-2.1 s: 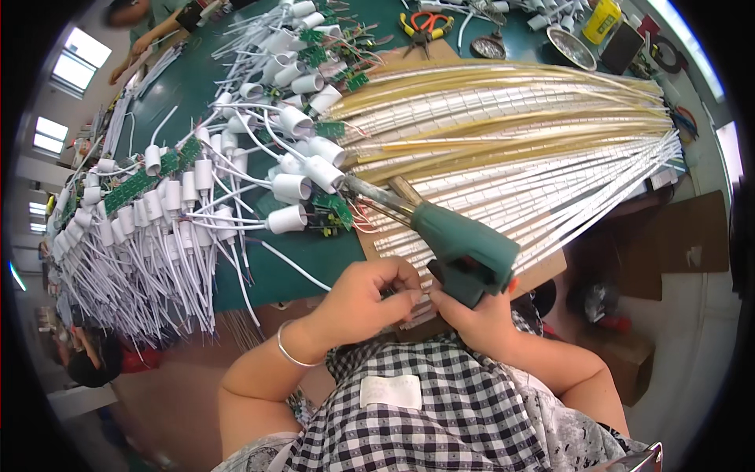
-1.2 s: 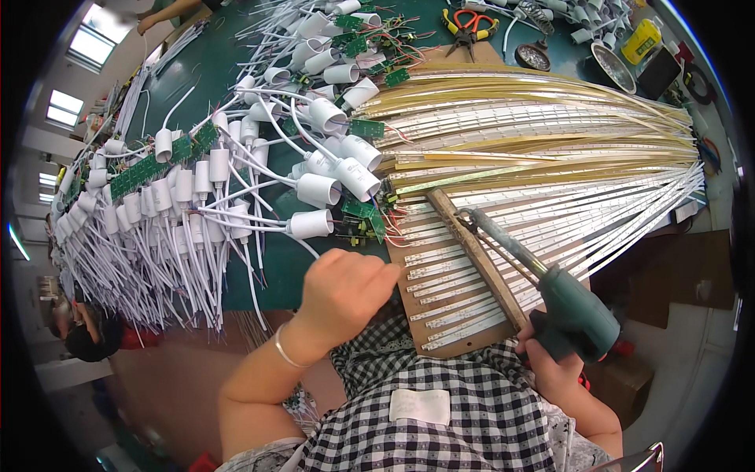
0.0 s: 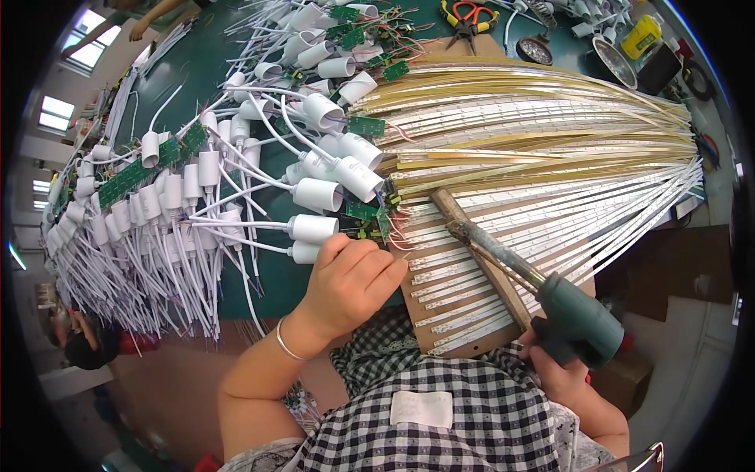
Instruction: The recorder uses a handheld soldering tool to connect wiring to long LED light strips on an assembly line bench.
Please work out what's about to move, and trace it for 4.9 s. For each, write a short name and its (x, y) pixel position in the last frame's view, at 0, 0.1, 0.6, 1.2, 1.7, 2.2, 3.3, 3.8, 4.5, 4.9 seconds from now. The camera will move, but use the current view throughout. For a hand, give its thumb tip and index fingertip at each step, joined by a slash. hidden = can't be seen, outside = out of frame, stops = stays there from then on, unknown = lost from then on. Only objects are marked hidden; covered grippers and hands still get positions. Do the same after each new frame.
green soldering gun: (576, 316) (567, 331) (544, 332) (537, 329) (551, 329) (541, 331) (576, 308) stops
right hand: (530, 352)/(532, 318) (529, 359)/(527, 323) (515, 366)/(513, 347) (513, 361)/(511, 342) (517, 364)/(517, 344) (514, 366)/(513, 346) (544, 351)/(548, 304) (547, 346)/(553, 300) stops

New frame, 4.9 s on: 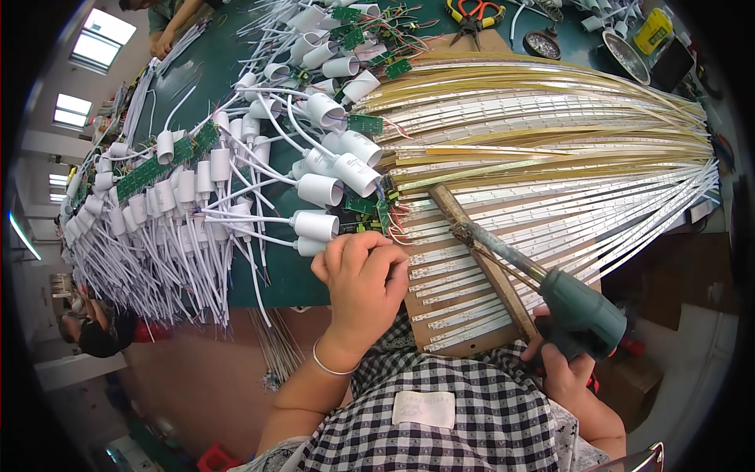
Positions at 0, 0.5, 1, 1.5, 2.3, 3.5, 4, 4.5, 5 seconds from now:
green soldering gun: (580, 309) (578, 310) (556, 323) (539, 327) (583, 304) (614, 276) (630, 284) (507, 251) (494, 260)
white socket with cable and circuit board: (327, 112) (327, 112) (327, 112) (327, 112) (327, 112) (327, 112) (336, 180) (350, 266) (364, 279)
left hand: (400, 265)/(400, 258) (393, 267)/(398, 259) (396, 265)/(400, 261) (396, 266)/(401, 260) (401, 267)/(405, 260) (398, 265)/(403, 256) (375, 116)/(375, 114) (419, 312)/(417, 307) (428, 325)/(436, 318)
right hand: (548, 350)/(555, 301) (545, 352)/(554, 302) (530, 360)/(530, 315) (515, 364)/(513, 340) (550, 346)/(554, 301) (576, 318)/(585, 273) (595, 325)/(605, 280) (464, 320)/(464, 292) (455, 322)/(456, 305)

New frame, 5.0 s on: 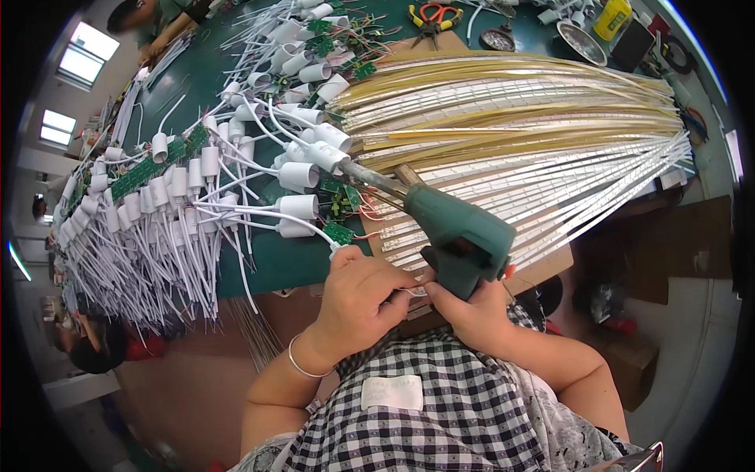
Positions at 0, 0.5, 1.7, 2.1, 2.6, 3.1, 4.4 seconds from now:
green soldering gun: (458, 227) (524, 233) (545, 274) (528, 286) (521, 294) (513, 293) (462, 197)
white socket with cable and circuit board: (340, 253) hidden (294, 246) stops
left hand: (402, 293)/(409, 284) (254, 256)/(256, 244) (367, 255)/(376, 244) stops
right hand: (427, 288)/(427, 272) (468, 290)/(468, 265) (505, 327)/(501, 282) (504, 324)/(494, 292) (498, 345)/(493, 332) (495, 334)/(490, 315) (422, 264)/(437, 198)

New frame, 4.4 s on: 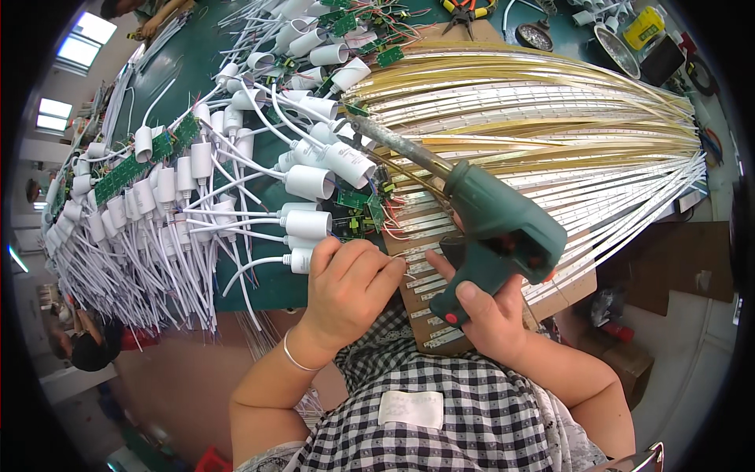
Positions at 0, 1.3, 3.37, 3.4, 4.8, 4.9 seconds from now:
green soldering gun: (503, 219) (598, 266) (519, 237) (519, 237) (585, 314) (570, 327)
left hand: (389, 276)/(399, 262) (394, 274)/(395, 265) (392, 276)/(398, 266) (392, 277)/(399, 267) (399, 263)/(397, 263) (400, 262)/(396, 262)
right hand: (453, 292)/(473, 217) (532, 330)/(539, 261) (466, 305)/(480, 227) (466, 305)/(480, 227) (541, 356)/(542, 300) (537, 359)/(534, 314)

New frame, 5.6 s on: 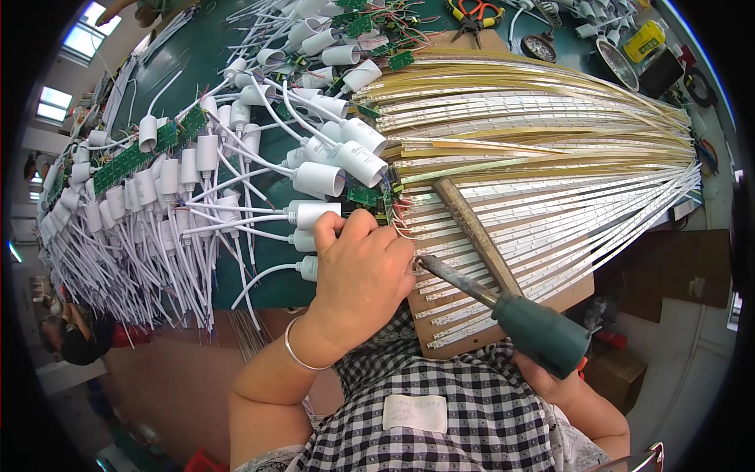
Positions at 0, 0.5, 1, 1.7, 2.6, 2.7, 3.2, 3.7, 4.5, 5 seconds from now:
green soldering gun: (540, 332) (560, 326) (572, 317) (602, 292) (615, 280) (615, 272) (619, 268) (622, 279) (606, 281) (575, 317)
left hand: (405, 263)/(403, 263) (404, 263)/(401, 265) (402, 263)/(399, 266) (401, 262)/(400, 260) (313, 281)/(318, 267) (316, 279)/(318, 262) (289, 248)/(312, 226) (306, 76)/(307, 69) (306, 202)/(321, 196) (394, 285)/(405, 277)
right hand: (519, 357)/(513, 335) (527, 361)/(525, 326) (540, 358)/(543, 308) (570, 331)/(569, 295) (582, 317)/(581, 280) (584, 315)/(581, 280) (586, 307)/(584, 270) (592, 313)/(594, 278) (574, 322)/(577, 279) (547, 356)/(549, 308)

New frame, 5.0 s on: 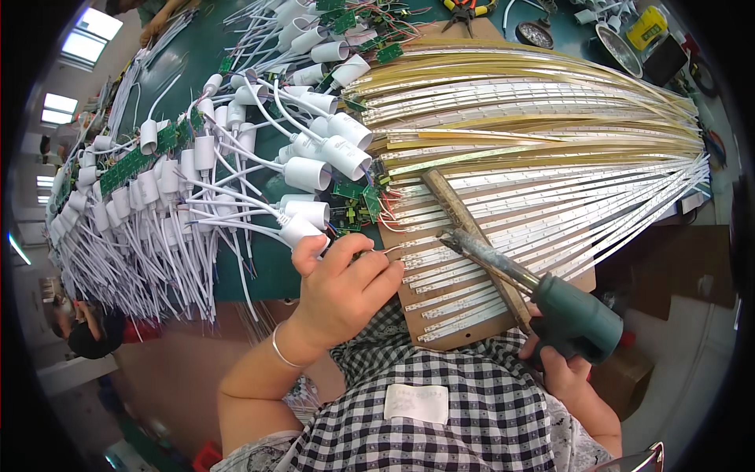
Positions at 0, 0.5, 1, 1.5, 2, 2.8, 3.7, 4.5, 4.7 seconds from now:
green soldering gun: (573, 314) (554, 331) (550, 329) (543, 326) (539, 324) (544, 327) (548, 325) (546, 325) (542, 327)
right hand: (542, 354)/(546, 304) (530, 362)/(523, 325) (526, 361)/(520, 326) (516, 364)/(514, 341) (516, 360)/(514, 339) (524, 360)/(520, 323) (521, 363)/(516, 332) (521, 361)/(518, 331) (517, 363)/(513, 338)

